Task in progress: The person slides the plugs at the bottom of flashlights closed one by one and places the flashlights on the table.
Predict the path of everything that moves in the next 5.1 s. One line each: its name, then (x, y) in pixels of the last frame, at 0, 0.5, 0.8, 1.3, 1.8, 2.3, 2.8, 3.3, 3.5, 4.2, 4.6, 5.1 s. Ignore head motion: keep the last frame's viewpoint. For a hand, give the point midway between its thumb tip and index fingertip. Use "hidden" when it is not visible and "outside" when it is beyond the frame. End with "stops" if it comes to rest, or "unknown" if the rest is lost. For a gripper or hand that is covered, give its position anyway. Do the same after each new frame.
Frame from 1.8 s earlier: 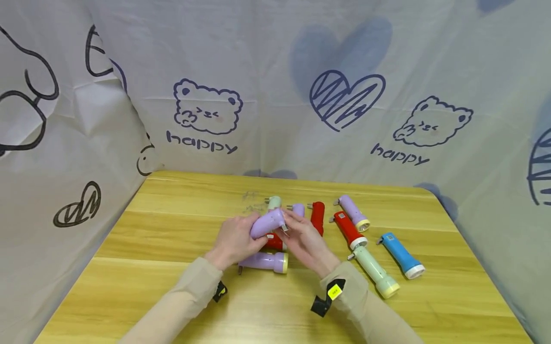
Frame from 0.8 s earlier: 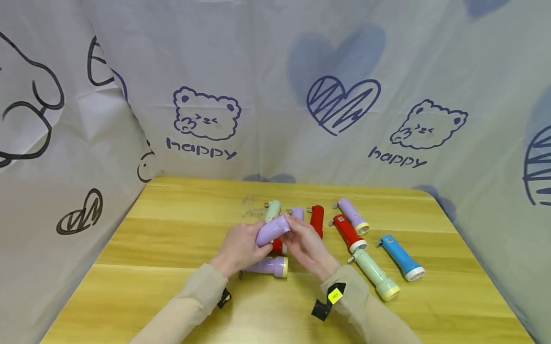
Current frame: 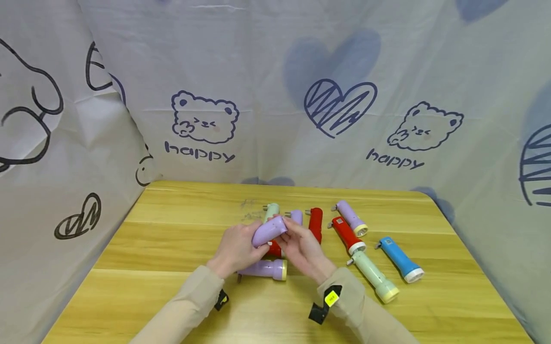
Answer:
purple flashlight: (264, 234) (266, 235) (268, 235) (267, 235) (266, 236) (268, 234) (263, 234) (264, 234) (254, 223) (210, 216) stops
left hand: (264, 236) (267, 238) (267, 239) (267, 238) (267, 238) (268, 236) (263, 237) (263, 237) (256, 227) (213, 218) stops
right hand: (279, 215) (280, 215) (281, 216) (281, 217) (279, 216) (281, 214) (276, 215) (277, 212) (288, 205) (307, 211) (301, 213) (295, 216)

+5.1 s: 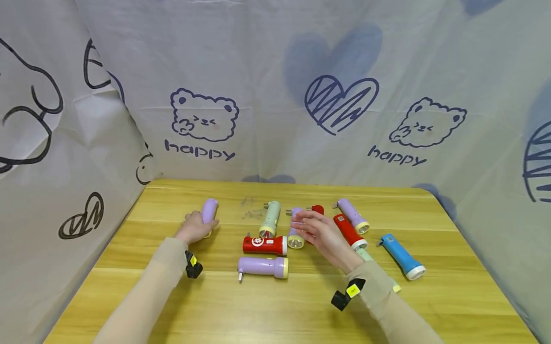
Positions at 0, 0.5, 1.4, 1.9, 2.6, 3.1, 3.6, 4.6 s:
pale green flashlight: (270, 219) (270, 219) (270, 219) (270, 219) (270, 219) (279, 221) (281, 218) (278, 210)
left hand: (211, 218) (210, 216) (212, 212) (229, 203) (276, 219) (281, 224) (275, 221) (273, 209)
right hand: (296, 214) (295, 214) (295, 213) (295, 217) (298, 224) (297, 227) (297, 227) (299, 210)

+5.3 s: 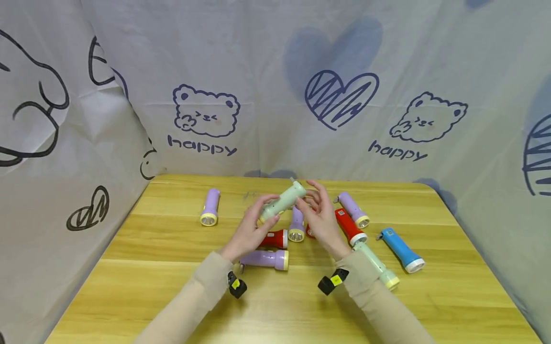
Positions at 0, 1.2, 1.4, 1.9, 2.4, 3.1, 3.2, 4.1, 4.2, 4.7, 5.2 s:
pale green flashlight: (282, 202) (278, 211) (279, 211) (279, 211) (278, 215) (278, 213) (278, 212) (280, 211) (279, 213) (279, 213) (276, 217)
left hand: (278, 205) (278, 213) (277, 213) (279, 213) (277, 217) (278, 214) (278, 214) (282, 215) (281, 217) (283, 214) (275, 221)
right hand: (299, 189) (286, 203) stops

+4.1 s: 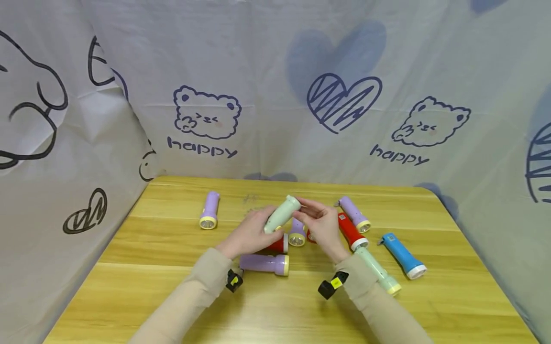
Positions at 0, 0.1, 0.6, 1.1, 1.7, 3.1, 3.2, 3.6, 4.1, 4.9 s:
pale green flashlight: (281, 215) (279, 217) (279, 219) (276, 223) (251, 191) (241, 208) stops
left hand: (282, 219) (282, 221) (283, 218) (275, 225) (254, 196) (243, 216) (243, 216) (242, 216) (240, 218) (251, 211)

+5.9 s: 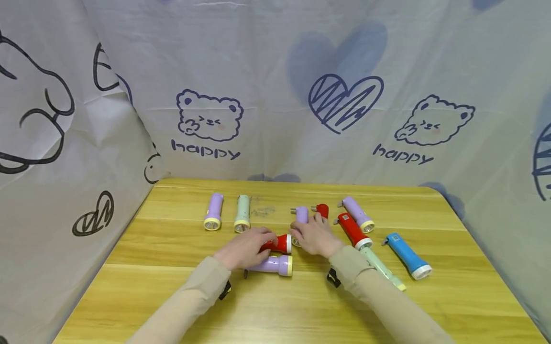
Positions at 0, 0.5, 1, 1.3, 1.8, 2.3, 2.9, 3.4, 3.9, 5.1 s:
purple flashlight: (300, 226) (301, 226) (301, 221) (301, 214) (304, 211) (309, 214) (305, 222) (300, 226) (301, 227) (303, 230)
purple flashlight: (268, 265) (268, 266) (269, 276) stops
left hand: (273, 244) (270, 251) (270, 259) (272, 261) (276, 239) (272, 208) (275, 195) (285, 203) (286, 207) (291, 215)
right hand: (287, 225) (288, 227) (290, 222) (291, 215) (300, 206) (303, 211) (294, 220) (292, 226) stops

